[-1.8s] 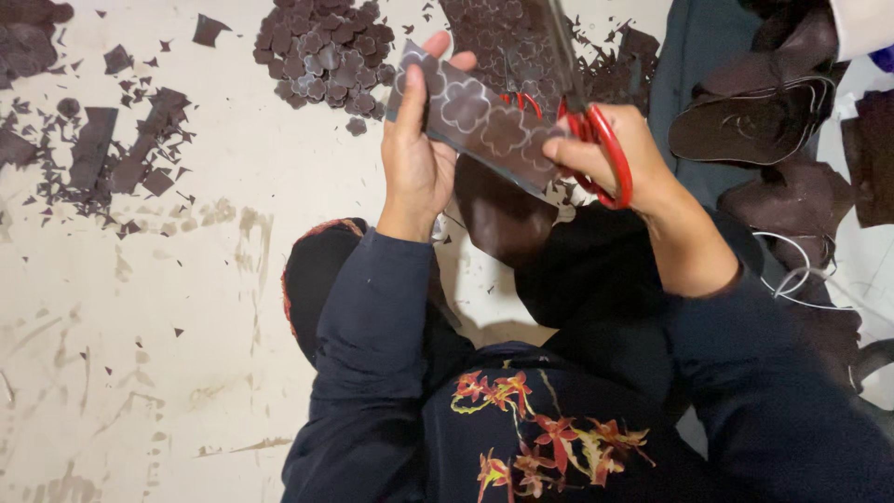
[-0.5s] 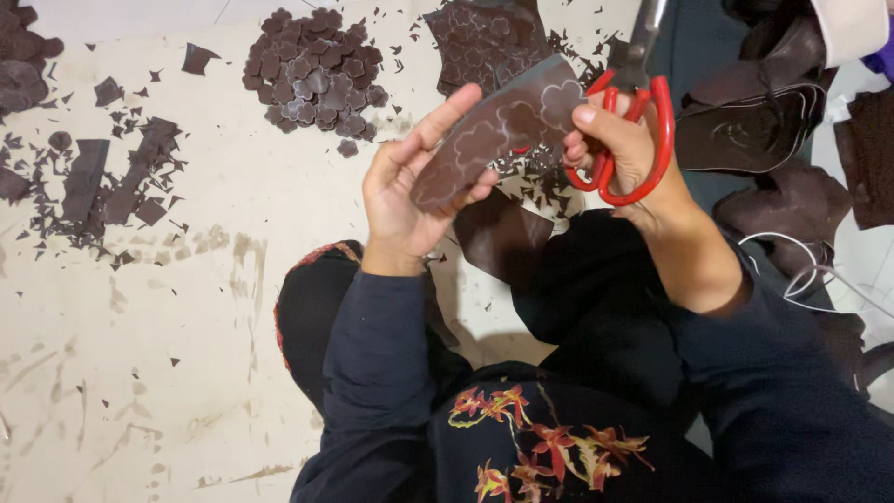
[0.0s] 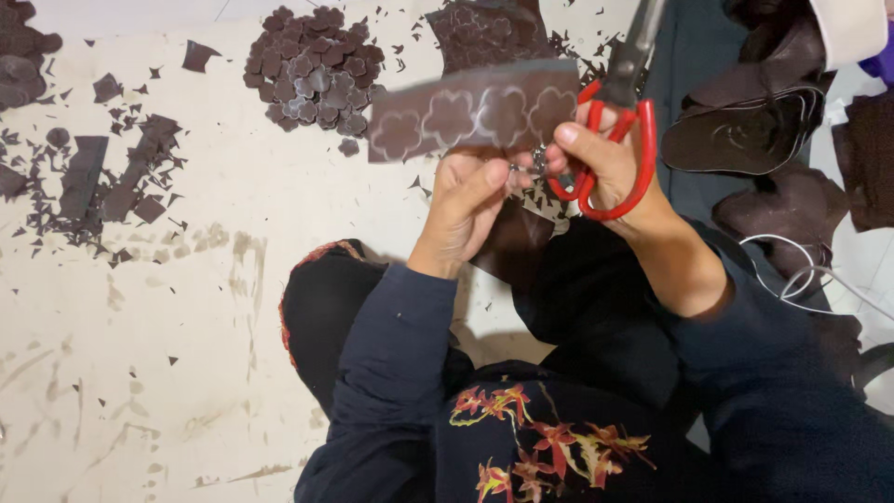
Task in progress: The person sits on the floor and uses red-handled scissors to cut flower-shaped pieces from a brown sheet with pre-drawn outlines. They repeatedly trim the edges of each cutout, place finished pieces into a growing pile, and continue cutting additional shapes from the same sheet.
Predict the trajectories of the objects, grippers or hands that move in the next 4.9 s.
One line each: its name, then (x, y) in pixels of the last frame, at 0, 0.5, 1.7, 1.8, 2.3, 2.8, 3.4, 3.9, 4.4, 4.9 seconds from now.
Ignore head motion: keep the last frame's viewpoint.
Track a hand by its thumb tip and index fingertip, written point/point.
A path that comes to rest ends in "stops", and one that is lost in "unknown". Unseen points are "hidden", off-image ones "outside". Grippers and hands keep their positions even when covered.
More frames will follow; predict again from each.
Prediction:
large red-handled scissors: (619, 101) (612, 121) (508, 186) (508, 185) (503, 181) (500, 180) (497, 182) (492, 190) (500, 182) (505, 178)
brown strip with flower outlines: (472, 112) (474, 149) (388, 147) (395, 148) (408, 149) (409, 150) (408, 152) (401, 161) (425, 161) (426, 156)
left hand: (494, 158)/(498, 171) (491, 180)/(508, 123) (433, 137)/(445, 129) (442, 136)/(448, 131) (462, 139)/(469, 133) (461, 138)/(474, 134) (459, 139)/(474, 131) (438, 139)/(425, 100) (465, 139)/(497, 123) (465, 156)/(482, 142)
right hand: (567, 128)/(570, 129) (555, 172)/(553, 164) (506, 224)/(488, 213) (513, 223)/(488, 216) (528, 220)/(491, 222) (538, 212)/(513, 231) (530, 213)/(516, 235) (528, 219)/(512, 249) (542, 205)/(521, 246) (562, 197)/(521, 248)

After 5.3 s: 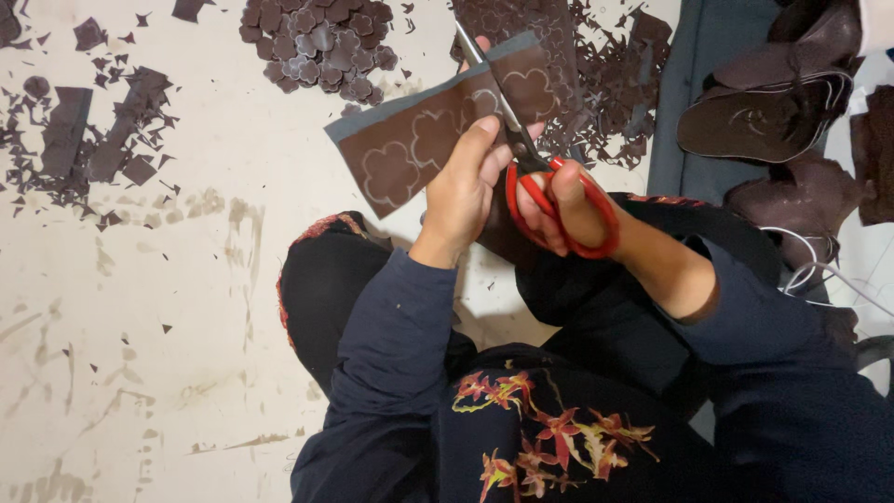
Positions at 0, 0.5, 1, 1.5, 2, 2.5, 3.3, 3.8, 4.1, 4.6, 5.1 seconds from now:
large red-handled scissors: (528, 155) (588, 116) (647, 85) (580, 115) (542, 150) (539, 152) (546, 159) (546, 160) (542, 162) (530, 160) (522, 157)
brown strip with flower outlines: (439, 129) (413, 127) (418, 137) (399, 155) (386, 160) (391, 161) (366, 164) (356, 160) (358, 163) (382, 173) (385, 178)
small brown flower cutout: hidden hidden (565, 133) (497, 98) (469, 89) (483, 94) (468, 103) (462, 100) (459, 103) (470, 101) (472, 100)
left hand: (487, 123)/(517, 105) (461, 114)/(462, 70) (494, 132)/(522, 121) (492, 120)/(473, 96) (478, 111)/(448, 84) (494, 119)/(455, 97) (479, 122)/(444, 88) (467, 124)/(439, 87) (468, 122)/(430, 81) (484, 113)/(491, 103) (482, 123)/(492, 116)
right hand: (581, 164)/(539, 226) (564, 155)/(551, 162) (593, 117)/(593, 119) (563, 145)/(546, 153) (540, 188)/(513, 177) (559, 192)/(518, 189) (577, 206)/(542, 204) (577, 199)/(556, 201) (573, 200)/(546, 207) (572, 199)/(533, 208) (564, 201)/(529, 213)

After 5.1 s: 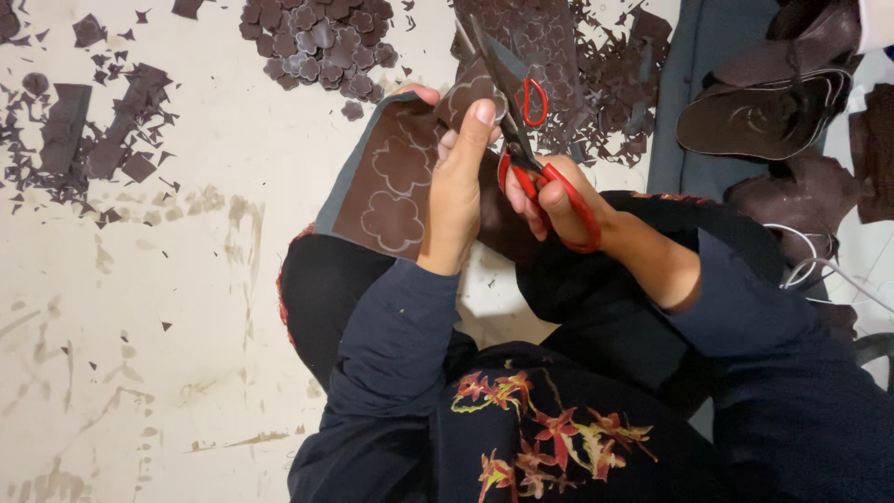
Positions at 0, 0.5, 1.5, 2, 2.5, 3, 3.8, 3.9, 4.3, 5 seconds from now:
brown strip with flower outlines: (384, 173) (360, 164) (345, 150) (336, 151) (335, 151) (348, 153) (349, 157) (349, 163) (342, 153) (343, 153)
small brown flower cutout: (471, 95) (463, 93) (453, 92) (447, 90) (450, 96) (457, 96) (449, 95) (449, 95) (452, 101) (456, 103)
left hand: (481, 117)/(491, 111) (470, 111)/(476, 95) (455, 104)/(447, 74) (459, 112)/(413, 68) (461, 115)/(417, 69) (465, 113)/(427, 73) (457, 111)/(412, 78) (455, 106)/(410, 81) (459, 115)/(417, 71) (464, 116)/(463, 91)
right hand: (562, 194)/(528, 208) (573, 185)/(543, 199) (558, 187)/(545, 192) (545, 184)/(552, 196) (568, 195)/(541, 196) (580, 189)/(529, 208) (563, 194)/(545, 212) (559, 195)/(542, 212) (573, 188)/(556, 211) (572, 186)/(544, 213)

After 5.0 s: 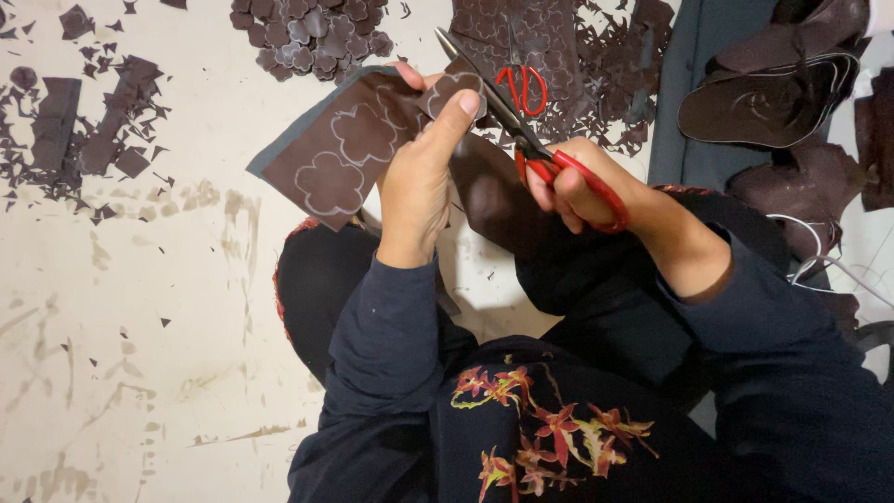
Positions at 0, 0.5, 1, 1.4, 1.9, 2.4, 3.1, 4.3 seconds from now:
large red-handled scissors: (534, 147) (531, 148) (545, 135) (546, 146) (545, 149) (550, 153) (548, 133) (540, 139)
brown strip with flower outlines: (339, 145) (355, 147) (353, 142) (364, 134) (355, 144) (353, 146) (338, 144) (364, 139)
small brown flower cutout: (455, 92) (462, 97) (458, 99) (469, 111) (466, 113) (460, 112) (451, 92) (479, 98)
left hand: (464, 105)/(462, 80) (472, 110)/(468, 87) (470, 105)/(443, 76) (482, 122)/(480, 100) (476, 123)/(449, 93) (477, 117)/(448, 95) (458, 102)/(424, 55) (477, 109)/(458, 69)
right hand: (575, 178)/(545, 205) (593, 174)/(541, 209) (580, 184)/(532, 181) (574, 203)/(530, 177) (581, 207)/(555, 188) (565, 197)/(571, 190) (564, 166)/(558, 186) (554, 175)/(515, 162)

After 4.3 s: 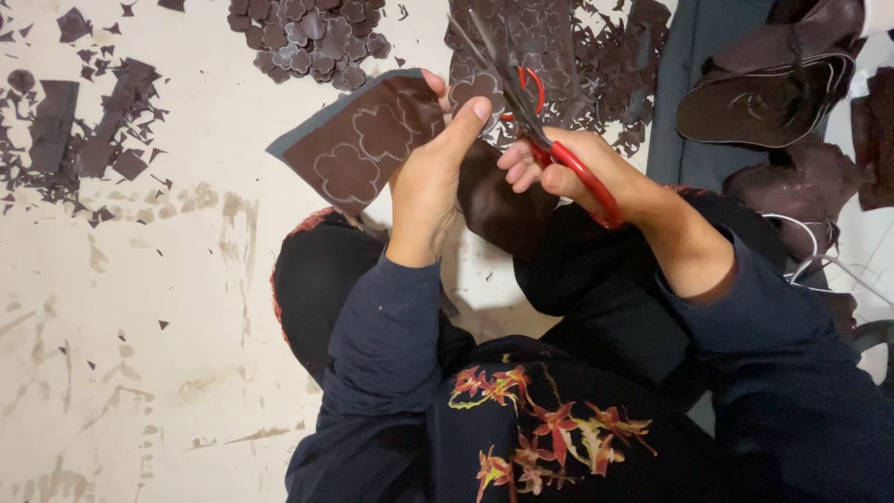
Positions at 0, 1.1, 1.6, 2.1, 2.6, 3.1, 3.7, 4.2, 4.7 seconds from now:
large red-handled scissors: (536, 138) (536, 144) (536, 142) (534, 143) (544, 140) (547, 141) (564, 112) (592, 80) (599, 71)
brown strip with flower outlines: (360, 140) (353, 141) (361, 141) (365, 138) (354, 132) (356, 130) (354, 124) (378, 120) (419, 111)
small brown flower cutout: (475, 98) (478, 104) (482, 105) (485, 109) (478, 114) (476, 115) (475, 109) (524, 112) (521, 126)
left hand: (473, 109)/(454, 69) (474, 115)/(449, 67) (480, 117)/(497, 123) (484, 120)/(498, 124) (478, 123)/(453, 86) (477, 124)/(469, 98) (463, 110)/(447, 85) (481, 121)/(471, 107) (499, 127)/(489, 107)
right hand: (550, 174)/(512, 162) (592, 176)/(526, 196) (596, 176)/(538, 194) (594, 172)/(539, 196) (605, 176)/(564, 193) (582, 187)/(542, 189) (565, 131)/(546, 162) (544, 115)/(548, 127) (552, 110)/(547, 111)

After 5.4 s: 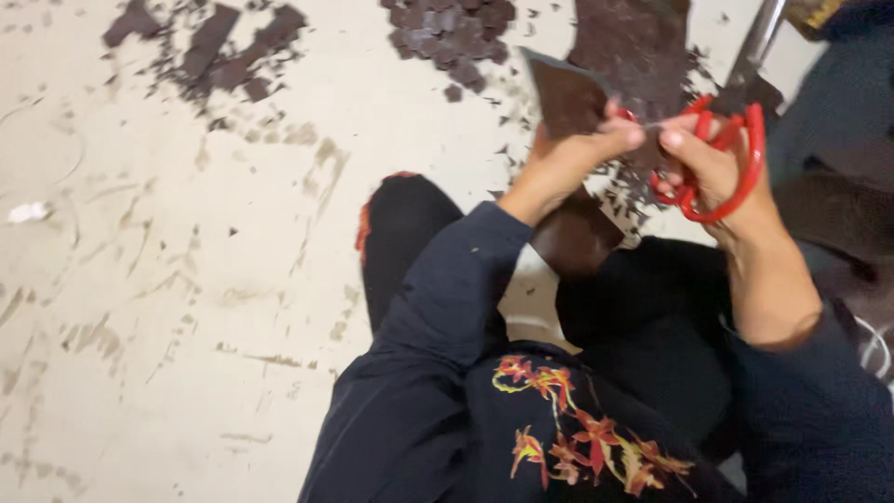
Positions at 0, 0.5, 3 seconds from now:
large red-handled scissors: (732, 103) (716, 96) (684, 166)
brown strip with flower outlines: (566, 95) (581, 84) hidden
left hand: (631, 133)/(632, 129) (647, 126)/(649, 139) unknown
right hand: (668, 136)/(667, 138) (660, 125)/(661, 127) (588, 208)/(614, 201)

